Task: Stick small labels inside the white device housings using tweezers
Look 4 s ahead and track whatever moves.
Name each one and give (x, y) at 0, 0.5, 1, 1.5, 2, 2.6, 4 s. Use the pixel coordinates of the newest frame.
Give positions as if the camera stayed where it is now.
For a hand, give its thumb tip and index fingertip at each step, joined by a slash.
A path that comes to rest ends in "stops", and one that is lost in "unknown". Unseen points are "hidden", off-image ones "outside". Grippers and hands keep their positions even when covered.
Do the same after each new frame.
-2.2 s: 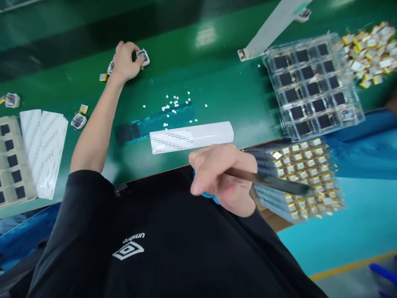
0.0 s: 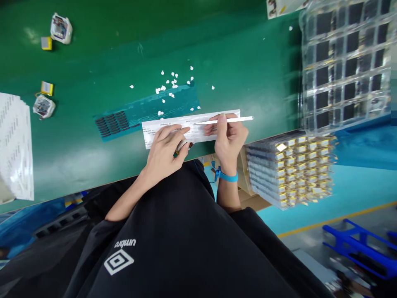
metal tweezers: (222, 121) (222, 122) (240, 122) (209, 133) (197, 136) (200, 137) (211, 140)
white device housing with yellow battery: (182, 146) (181, 146) (174, 140) (164, 143) (163, 145) (166, 145) (115, 71)
left hand: (186, 143)/(192, 134) (185, 141)/(191, 130) (179, 137)/(179, 127) (168, 152)/(169, 133) (169, 155)/(167, 132) (170, 154)/(168, 133) (104, 56)/(104, 64)
right hand: (221, 114)/(208, 122) (219, 116)/(206, 124) (243, 115)/(225, 121) (207, 128)/(193, 133) (190, 133)/(180, 137) (193, 133)/(182, 139) (206, 137)/(195, 134)

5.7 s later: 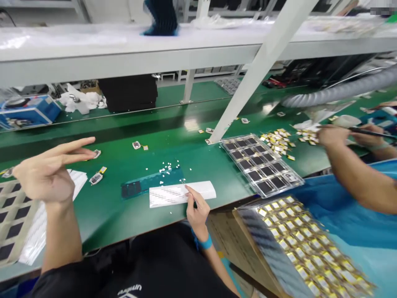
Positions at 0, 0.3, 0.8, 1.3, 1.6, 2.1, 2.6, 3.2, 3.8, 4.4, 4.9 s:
metal tweezers: (195, 199) (192, 197) (191, 197) (182, 195) (161, 191) hidden hidden hidden hidden (171, 195) (192, 192)
white device housing with yellow battery: (96, 178) (96, 178) (99, 181) (103, 183) (144, 193) (149, 193) (150, 199) (151, 201) (154, 205) (157, 207) (175, 205)
left hand: (90, 162)/(104, 148) (88, 183)/(92, 174) (99, 186)/(98, 179) (107, 178)/(106, 179) (144, 192)/(148, 185) (147, 195)/(155, 186) (148, 198)/(155, 195) (152, 200)/(150, 194) (155, 201)/(153, 200) (160, 204)/(156, 203) (175, 201)/(176, 201)
right hand: (190, 194)/(184, 187) (189, 196)/(184, 190) (188, 196)/(184, 191) (181, 193)/(172, 194) (148, 191)/(146, 181) (155, 193)/(149, 192) (160, 189)/(153, 190) (159, 196)/(153, 189) (164, 196)/(158, 198) (158, 200)/(160, 203) (192, 186)/(184, 200)

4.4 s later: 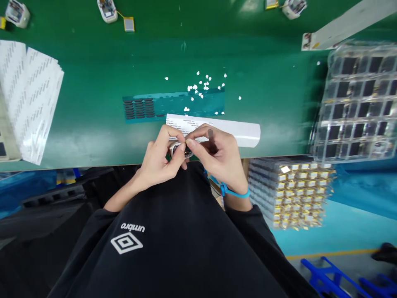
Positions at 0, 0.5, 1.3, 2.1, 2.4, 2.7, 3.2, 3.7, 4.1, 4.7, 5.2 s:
metal tweezers: (209, 137) (247, 140) (244, 136) (270, 134) (254, 129) (248, 128) (244, 130) (227, 138) (182, 118) (186, 111) (183, 143)
white device housing with yellow battery: (180, 149) (205, 148) (201, 134) (202, 129) (206, 133) (202, 137) (197, 139) (176, 136) (154, 125) (165, 131) (144, 107)
left hand: (185, 145)/(181, 143) (207, 144)/(209, 143) (205, 132)/(207, 133) (206, 128)/(212, 124) (216, 145)/(219, 122) (212, 151)/(219, 126) (206, 153)/(213, 130) (177, 136)/(184, 127) (153, 124)/(158, 124) (153, 125)/(159, 126) (141, 102)/(141, 112)
right hand: (185, 141)/(185, 144) (255, 131)/(222, 145) (241, 128)/(229, 136) (276, 125)/(250, 131) (254, 120)/(231, 127) (245, 120)/(224, 128) (238, 123)/(220, 132) (218, 132)/(203, 133) (174, 119)/(166, 116) (185, 110)/(166, 98) (177, 137)/(157, 135)

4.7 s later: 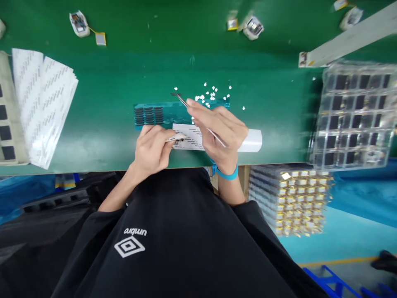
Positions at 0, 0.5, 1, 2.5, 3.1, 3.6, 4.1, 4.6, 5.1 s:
metal tweezers: (202, 121) (197, 150) (192, 156) (202, 148) (240, 148) (235, 149) (236, 151) (239, 151) (259, 143)
white device housing with yellow battery: (177, 138) (158, 118) (158, 121) (172, 121) (198, 127) (205, 126) (192, 19) (179, 19) (179, 19)
white device housing with yellow battery: (253, 27) (253, 27) (253, 27) (253, 27) (253, 27) (253, 27) (253, 27) outside (283, 123)
left hand: (167, 132)/(172, 133) (156, 110)/(154, 119) (164, 117)/(152, 128) (171, 120)/(161, 108) (186, 131)/(183, 109) (200, 135)/(185, 123) (173, 27)/(168, 19) (208, 31)/(215, 22) (214, 113)/(227, 106)
right hand: (199, 119)/(185, 109) (190, 144)/(174, 143) (182, 147)/(166, 149) (193, 143)/(183, 136) (227, 143)/(224, 133) (228, 147)/(228, 137) (227, 146)/(221, 136) (240, 150)/(219, 146) (260, 136)/(231, 135)

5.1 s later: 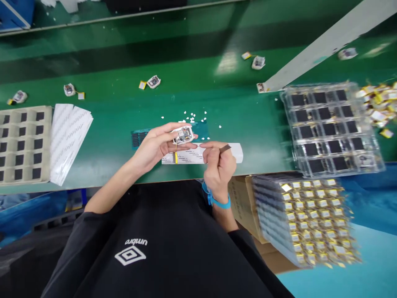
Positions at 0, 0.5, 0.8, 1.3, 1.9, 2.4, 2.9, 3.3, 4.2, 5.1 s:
metal tweezers: (217, 152) (244, 155) (225, 151) (224, 154) (228, 152) (226, 154) (211, 153) (210, 151) (211, 153) (235, 155)
white device housing with yellow battery: (183, 135) (182, 152) (190, 156) (196, 155) (194, 158) (192, 161) (186, 162) (186, 165) stops
left hand: (180, 133)/(190, 128) (184, 153)/(190, 152) (188, 157)/(194, 156) (190, 156)/(194, 154) (189, 156)/(192, 155) (189, 159)/(196, 156) (190, 175)/(197, 156) (189, 176)/(197, 156) (187, 171)/(198, 156) (183, 167)/(198, 158)
right hand: (214, 147)/(198, 148) (259, 143)/(233, 154) (234, 141)/(224, 149) (230, 146)/(220, 154) (229, 148)/(221, 153) (222, 149)/(211, 157) (204, 148)/(198, 158) (204, 147)/(197, 159) (203, 149)/(195, 159) (234, 149)/(218, 155)

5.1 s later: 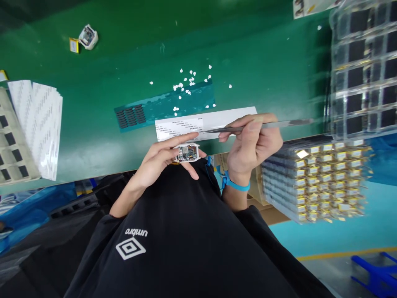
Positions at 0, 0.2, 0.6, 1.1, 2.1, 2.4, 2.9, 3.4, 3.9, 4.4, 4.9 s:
metal tweezers: (257, 126) (257, 126) (251, 120) (254, 116) (247, 122) (251, 119) (253, 118) (275, 125) (191, 145) (180, 147) hidden
white device housing with yellow battery: (187, 152) (188, 151) (187, 146) (174, 126) (158, 24) stops
white device housing with yellow battery: outside outside outside outside outside outside outside outside (159, 143) (151, 143) (136, 148)
left hand: (184, 150)/(203, 135) (188, 147)/(205, 135) (187, 142)/(203, 132) (187, 119)/(183, 116) unknown
right hand: (258, 116)/(230, 129) (261, 119)/(235, 127) (256, 114)/(234, 119) (264, 107)/(239, 115) (240, 114)/(227, 117) (249, 112)/(231, 120) (262, 109)/(233, 117) (306, 126)/(250, 117) (170, 135)/(168, 129) (165, 137)/(162, 139) (158, 141)/(152, 141)

